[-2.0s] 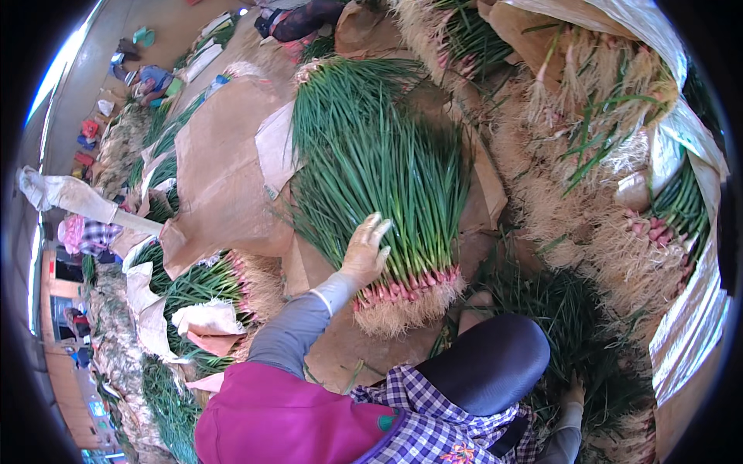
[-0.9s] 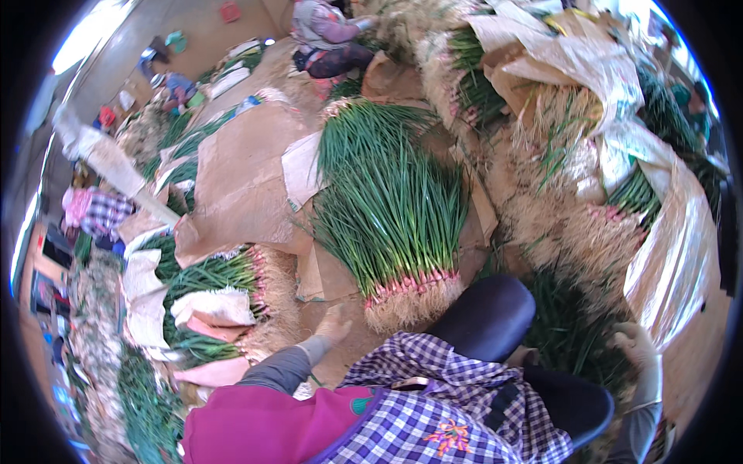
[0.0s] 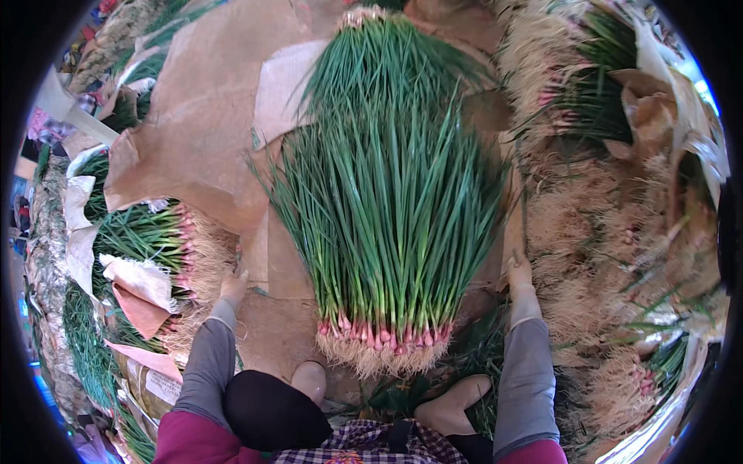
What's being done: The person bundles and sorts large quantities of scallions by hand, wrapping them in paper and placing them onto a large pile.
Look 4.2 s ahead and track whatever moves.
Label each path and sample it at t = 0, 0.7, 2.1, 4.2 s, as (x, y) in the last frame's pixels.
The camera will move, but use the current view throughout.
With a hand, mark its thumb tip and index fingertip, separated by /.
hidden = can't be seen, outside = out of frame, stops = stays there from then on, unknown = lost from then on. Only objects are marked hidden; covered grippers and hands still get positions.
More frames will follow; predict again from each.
bundle of trimmed scallions with pink bulbs: (383, 238) (403, 224) (231, 410) outside
tan wrapping sack with green stripe: (276, 249) (331, 189) (201, 267) hidden
left hand: (248, 271)/(236, 262) (347, 277)/(348, 272) (212, 463)/(208, 457) outside
right hand: (511, 257)/(512, 253) (502, 245)/(504, 231) (125, 416)/(125, 359) unknown

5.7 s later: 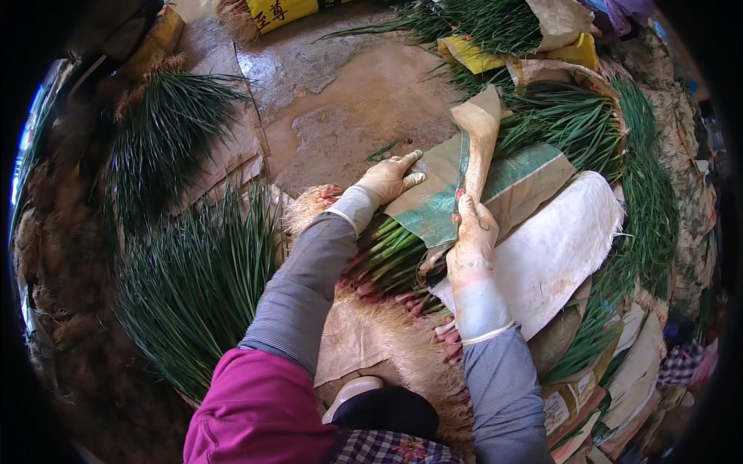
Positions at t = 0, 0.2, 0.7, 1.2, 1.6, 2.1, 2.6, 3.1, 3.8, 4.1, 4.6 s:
bundle of trimmed scallions with pink bulbs: (401, 255) (407, 257) (471, 207) (484, 178) (481, 186) (525, 181) (509, 196) (511, 202) (493, 209) (493, 204) (480, 186)
tan wrapping sack with green stripe: (476, 186) (494, 185) (514, 175) (489, 244) (499, 243) (535, 222) (534, 210) (545, 214) (543, 218) (542, 212) (526, 214)
left hand: (424, 178)/(418, 154) (430, 246)/(448, 172) (443, 190)/(449, 178) (462, 163)/(464, 162) (455, 178)/(465, 164) (449, 199)/(457, 185) (416, 222)/(432, 215) (409, 212)/(434, 207) (435, 229)/(433, 197) (425, 220)/(441, 199) (449, 209)/(443, 205)
right hand: (467, 193)/(456, 193) (479, 186)/(467, 190) (472, 238)/(484, 222) (418, 316)/(424, 299) (432, 326)/(437, 316) (410, 284)/(409, 271) (366, 226)/(377, 218) (450, 201)/(447, 200) (446, 219)/(465, 204) (457, 221)/(456, 223) (404, 222)/(406, 215)

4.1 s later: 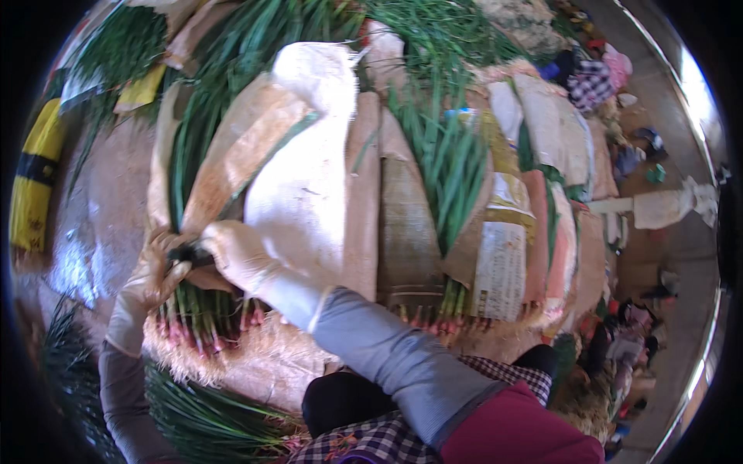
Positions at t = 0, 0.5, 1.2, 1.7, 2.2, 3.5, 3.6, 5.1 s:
bundle of trimmed scallions with pink bulbs: (195, 209) (160, 224) (157, 225) (167, 209) (174, 214) (353, 311) (353, 311) hidden
tan wrapping sack with green stripe: (238, 157) (204, 194) (203, 187) (215, 173) (225, 173) (376, 280) (376, 280) hidden
left hand: (190, 271)/(188, 239) (191, 243)/(195, 239) (183, 273)/(187, 263) (176, 253)/(167, 238) (183, 263)/(173, 233) (362, 403)/(355, 389) (377, 409)/(371, 395) (589, 408)/(590, 408)
right hand: (209, 241)/(211, 242) (179, 293)/(176, 285) (193, 242)/(177, 237) (191, 239)/(178, 231) (196, 239)/(185, 238) (575, 375)/(586, 360) (575, 379)/(586, 365) outside

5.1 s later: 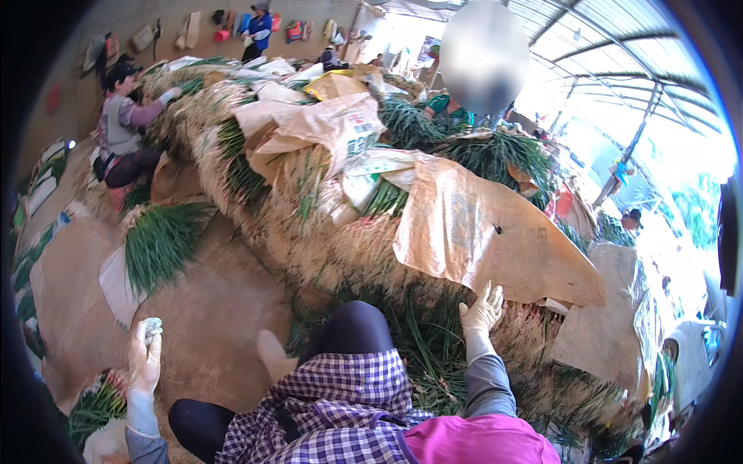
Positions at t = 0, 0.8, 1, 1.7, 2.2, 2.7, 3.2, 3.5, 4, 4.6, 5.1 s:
orange-brown sack sheet with gray mark: (488, 238) (497, 225) (471, 206) (126, 256) (182, 292) (200, 300) (201, 311) stops
pale sack sheet with blue characters and hole: (604, 325) (604, 325) (604, 325) (604, 325) (604, 325) (604, 325) (604, 325) (615, 321) (592, 328) (548, 369) (543, 302)
left hand: (160, 333)/(160, 321) (405, 240)/(402, 239) (375, 167)/(370, 165) (55, 374)/(51, 369) (148, 410)/(146, 409) (181, 429)/(178, 430) (178, 365)/(172, 363) (177, 289)/(170, 283) (498, 286)/(484, 307) (579, 306)/(585, 299) (569, 243)/(575, 226)
right hand: (467, 307)/(492, 284) (579, 290)/(577, 288) (575, 252)/(571, 245) (233, 190)/(232, 183) (266, 273)/(275, 271) (294, 288)/(296, 292) (503, 303)/(512, 293) (602, 371)/(606, 377) (544, 338)/(541, 329) (468, 428)/(447, 425) (460, 434)/(450, 426)

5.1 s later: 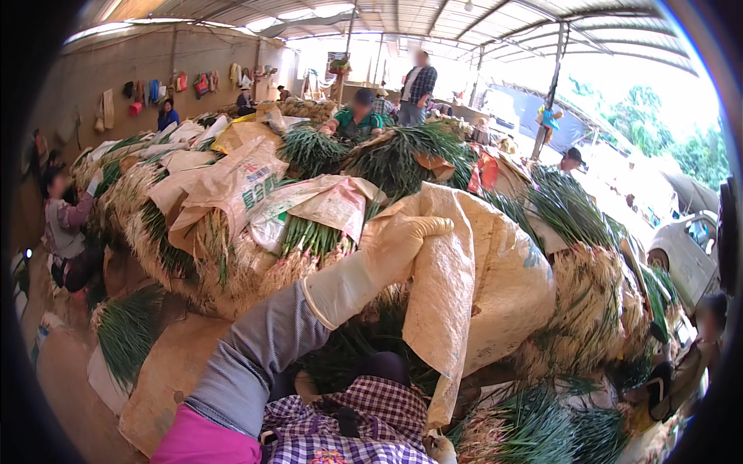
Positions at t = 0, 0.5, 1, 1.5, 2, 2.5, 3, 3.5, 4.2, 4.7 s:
pale sack sheet with blue characters and hole: (476, 284) (204, 254) (137, 363) (192, 391) (193, 387) (199, 392) (178, 367) stops
left hand: (452, 227)/(458, 205) (42, 227)/(41, 212) (116, 459)/(100, 451) outside (224, 362)/(218, 357) (228, 364)/(228, 362) (257, 386)/(247, 376) (253, 319)/(253, 306) (313, 345)/(317, 332) (335, 339)/(341, 324)
right hand: (456, 429)/(446, 425) (319, 249)/(317, 224) (198, 304)/(187, 301) (232, 323)/(226, 322) (212, 319)/(206, 317) (261, 376)/(261, 374) (376, 347)/(370, 342) (509, 398)/(507, 392) outside/(501, 461) outside

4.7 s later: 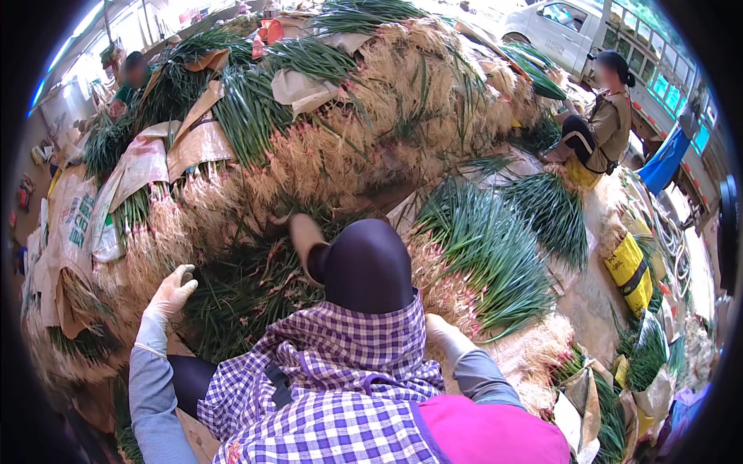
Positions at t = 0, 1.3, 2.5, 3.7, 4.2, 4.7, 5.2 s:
bundle of long-rooted scallions on sacking: (377, 21) (377, 21) (377, 21) (290, 50) (211, 134) (217, 125) (217, 125)
left hand: (197, 282)/(194, 265) (243, 245)/(242, 232) (330, 65)/(324, 58) (220, 76)/(220, 76) (162, 187)/(161, 187) (163, 214)/(158, 194) (184, 259)/(182, 243)
right hand: (419, 325)/(414, 316) (356, 112)/(355, 93) (442, 63)/(448, 54) (306, 35)/(321, 25) (233, 150)/(235, 124) (332, 178)/(329, 165) (444, 192)/(479, 178)

